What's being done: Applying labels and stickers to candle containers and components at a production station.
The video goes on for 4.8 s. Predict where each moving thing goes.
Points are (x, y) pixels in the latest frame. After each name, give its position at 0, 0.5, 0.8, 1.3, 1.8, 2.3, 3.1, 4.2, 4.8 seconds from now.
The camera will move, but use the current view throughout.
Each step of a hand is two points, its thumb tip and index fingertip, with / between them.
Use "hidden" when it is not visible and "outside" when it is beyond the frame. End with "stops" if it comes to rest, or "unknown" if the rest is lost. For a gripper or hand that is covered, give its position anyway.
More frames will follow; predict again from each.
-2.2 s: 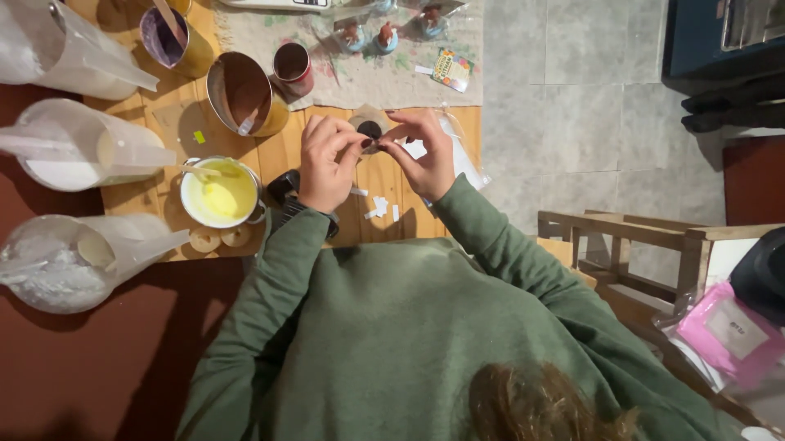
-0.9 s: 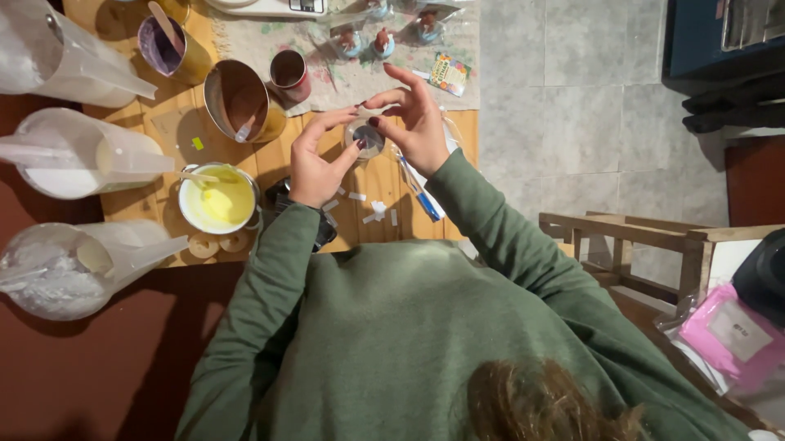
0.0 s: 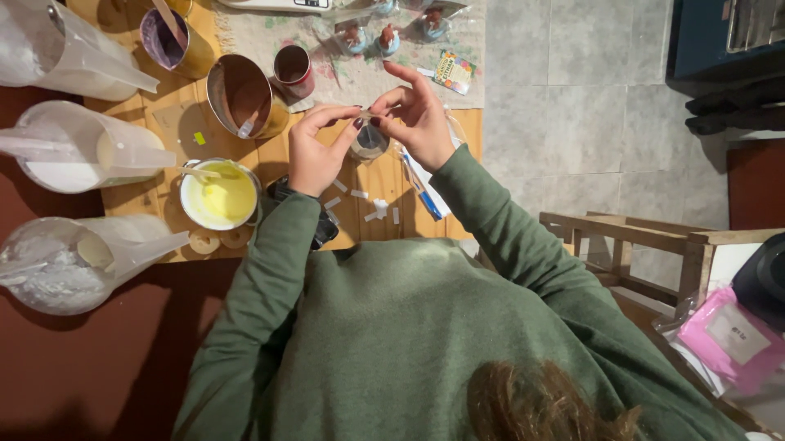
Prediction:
left hand: (355, 123)/(355, 110) (347, 129)/(354, 122) (355, 147)/(358, 129) (358, 142)/(357, 125) (362, 141)/(357, 117) (363, 141)/(358, 116) (366, 144)/(359, 115) (371, 155)/(371, 109) (373, 153)/(349, 80)
right hand: (377, 122)/(387, 64) (386, 119)/(384, 67) (396, 138)/(387, 78) (380, 140)/(389, 80) (379, 133)/(382, 79) (383, 122)/(381, 126) (371, 128)/(377, 127) (373, 126)/(382, 125) (369, 120)/(390, 98)

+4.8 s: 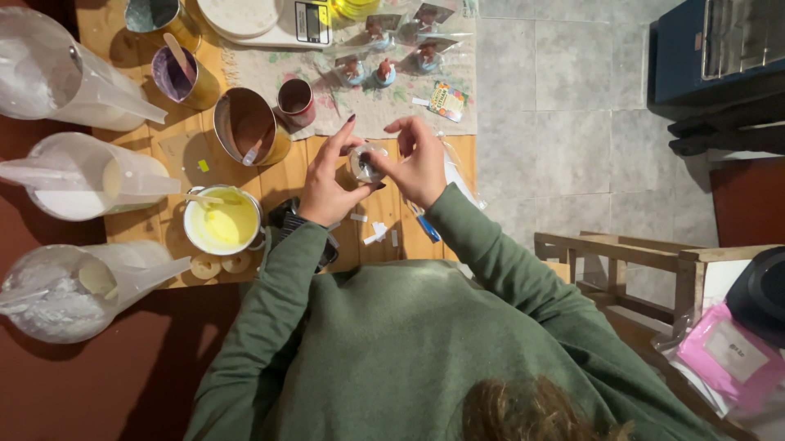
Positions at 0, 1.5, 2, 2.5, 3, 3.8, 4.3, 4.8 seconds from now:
small white label sticker: hidden hidden hidden hidden hidden (369, 270) (374, 340) (404, 438)
left hand: (374, 186)/(352, 120) (380, 177)/(345, 121) (382, 184)/(363, 130) (368, 207)/(356, 173) (338, 296)/(334, 298) (363, 287)/(358, 276) (369, 347)/(368, 330) (392, 422)/(388, 407)
right hand: (370, 156)/(390, 135) (370, 144)/(392, 116) (412, 273)/(406, 253) (439, 258)/(438, 249) (348, 239)/(346, 232) (375, 274)/(382, 270) (383, 335)/(391, 324) outside

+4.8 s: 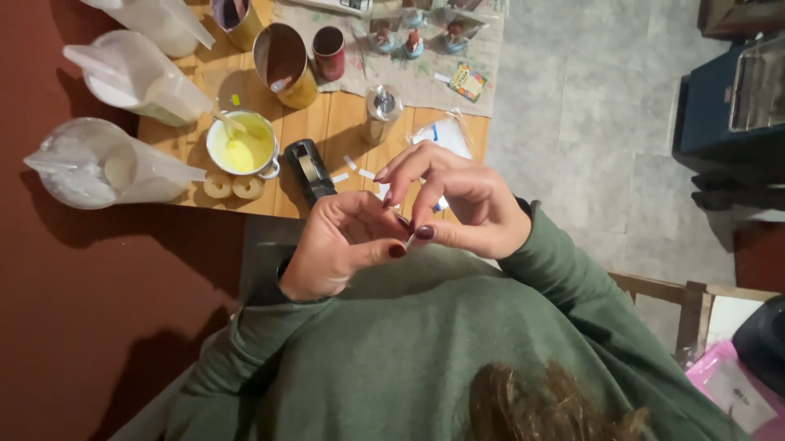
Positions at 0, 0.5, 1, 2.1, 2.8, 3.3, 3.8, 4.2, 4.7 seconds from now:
small white label sticker: (410, 240) (428, 251) stops
left hand: (396, 245)/(394, 230) (413, 259)/(408, 250) (422, 254)/(419, 243) (420, 255)/(417, 247) stops
right hand: (420, 231)/(423, 229) (445, 251)/(454, 239) (456, 243)/(455, 236) (455, 243)/(455, 236) (450, 244)/(451, 237) stops

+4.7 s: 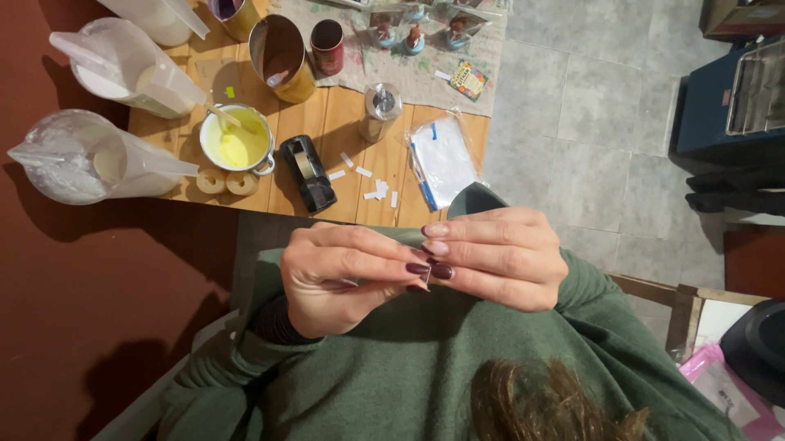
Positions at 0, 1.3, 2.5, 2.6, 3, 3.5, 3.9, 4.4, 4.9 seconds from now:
small white label sticker: (427, 274) (427, 277) (378, 187) (378, 191) (397, 190) (399, 126) (387, 128) stops
left hand: (413, 281)/(410, 271) (415, 284)/(408, 273) (371, 196)/(358, 182) (375, 193)/(363, 179) (392, 187)/(388, 165) (389, 156)/(371, 131) (388, 145)/(375, 122) (380, 144)/(385, 129) (397, 146)/(389, 123)
right hand: (444, 267)/(444, 263) (440, 269)/(444, 262) (399, 191)/(403, 179) (400, 182)/(403, 173) (406, 188)/(406, 189) (408, 114)/(412, 109) (392, 115)/(395, 111) (387, 123)/(397, 113) (395, 110)/(394, 111)

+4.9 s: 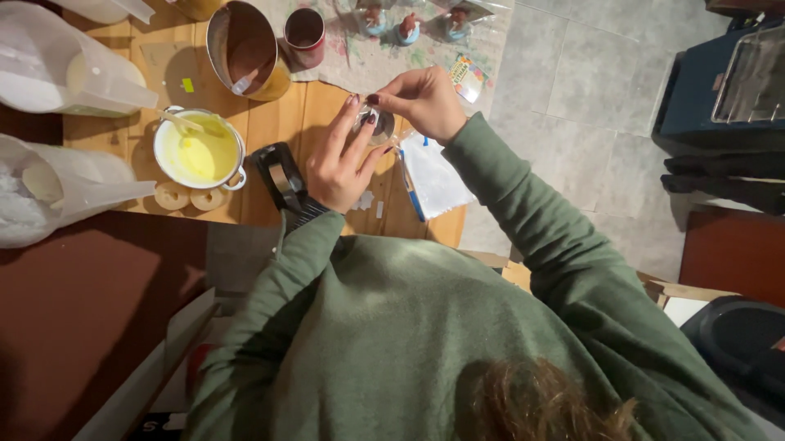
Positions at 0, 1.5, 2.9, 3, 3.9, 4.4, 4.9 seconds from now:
brown cardboard tube: (377, 127) (377, 127) (377, 127) (370, 140) (333, 89) stops
clear cellophane bag: (375, 124) (383, 124) (371, 129) (371, 132) (346, 263) (400, 207) (398, 208)
small white label sticker: (368, 116) hidden (373, 116) (373, 118) (367, 244) hidden hidden
left hand: (380, 144)/(371, 120) (378, 150)/(373, 122) (352, 99)/(352, 86) (351, 100)/(352, 86) (364, 259)/(364, 259) (365, 197)/(358, 175) (363, 195)/(365, 191)
right hand: (377, 100)/(376, 100) (386, 112)/(381, 101) (373, 154)/(377, 119) (359, 153)/(369, 117) (386, 126)/(360, 123) (415, 182)/(410, 178) (406, 198)/(409, 174)

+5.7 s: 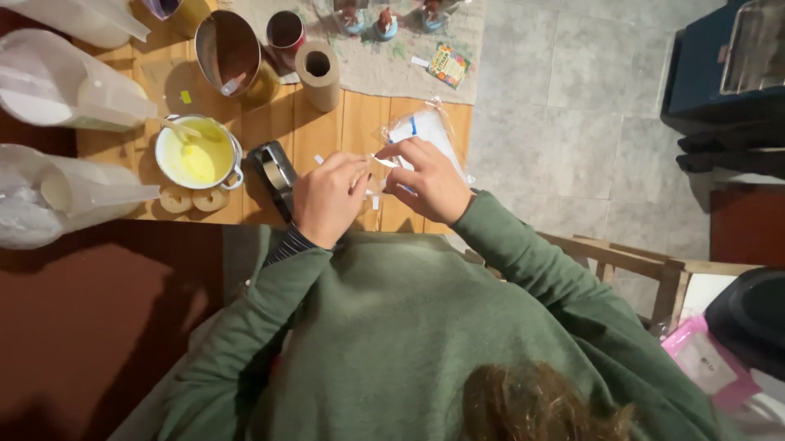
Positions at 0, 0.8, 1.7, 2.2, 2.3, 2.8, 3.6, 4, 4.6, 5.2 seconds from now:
clear cellophane bag: (377, 174) (379, 141) (364, 152) (366, 152) (367, 152) (375, 152) (381, 138) hidden hidden (351, 154)
small blue candle with brown figure: (385, 25) (398, 22) (368, 138) (365, 151) (366, 150) (372, 155) (378, 142) hidden hidden (351, 155)
colorful printed card: (449, 65) (449, 65) (449, 65) (449, 65) (449, 65) (452, 76) (461, 61) (447, 139) (362, 124) (352, 144)
colorful printed card: hidden hidden hidden hidden hidden hidden hidden (449, 143) (442, 82) (381, 84)
left hand: (365, 173)/(365, 165) (357, 151)/(365, 142) (363, 160)/(360, 136) (364, 156)/(367, 141) (364, 155)/(366, 142) (363, 153)/(372, 146) (370, 143)/(376, 133) (417, 149)/(425, 138) (346, 139)/(348, 135) (341, 145)/(336, 135)
right hand: (392, 189)/(395, 181) (405, 24)/(403, 20) (386, 142)/(388, 132) (373, 149)/(374, 138) (374, 151)/(376, 139) (449, 97)/(451, 88) (466, 54)/(469, 51) (458, 128)/(458, 109) (448, 77)/(444, 73) (394, 135)/(388, 131)

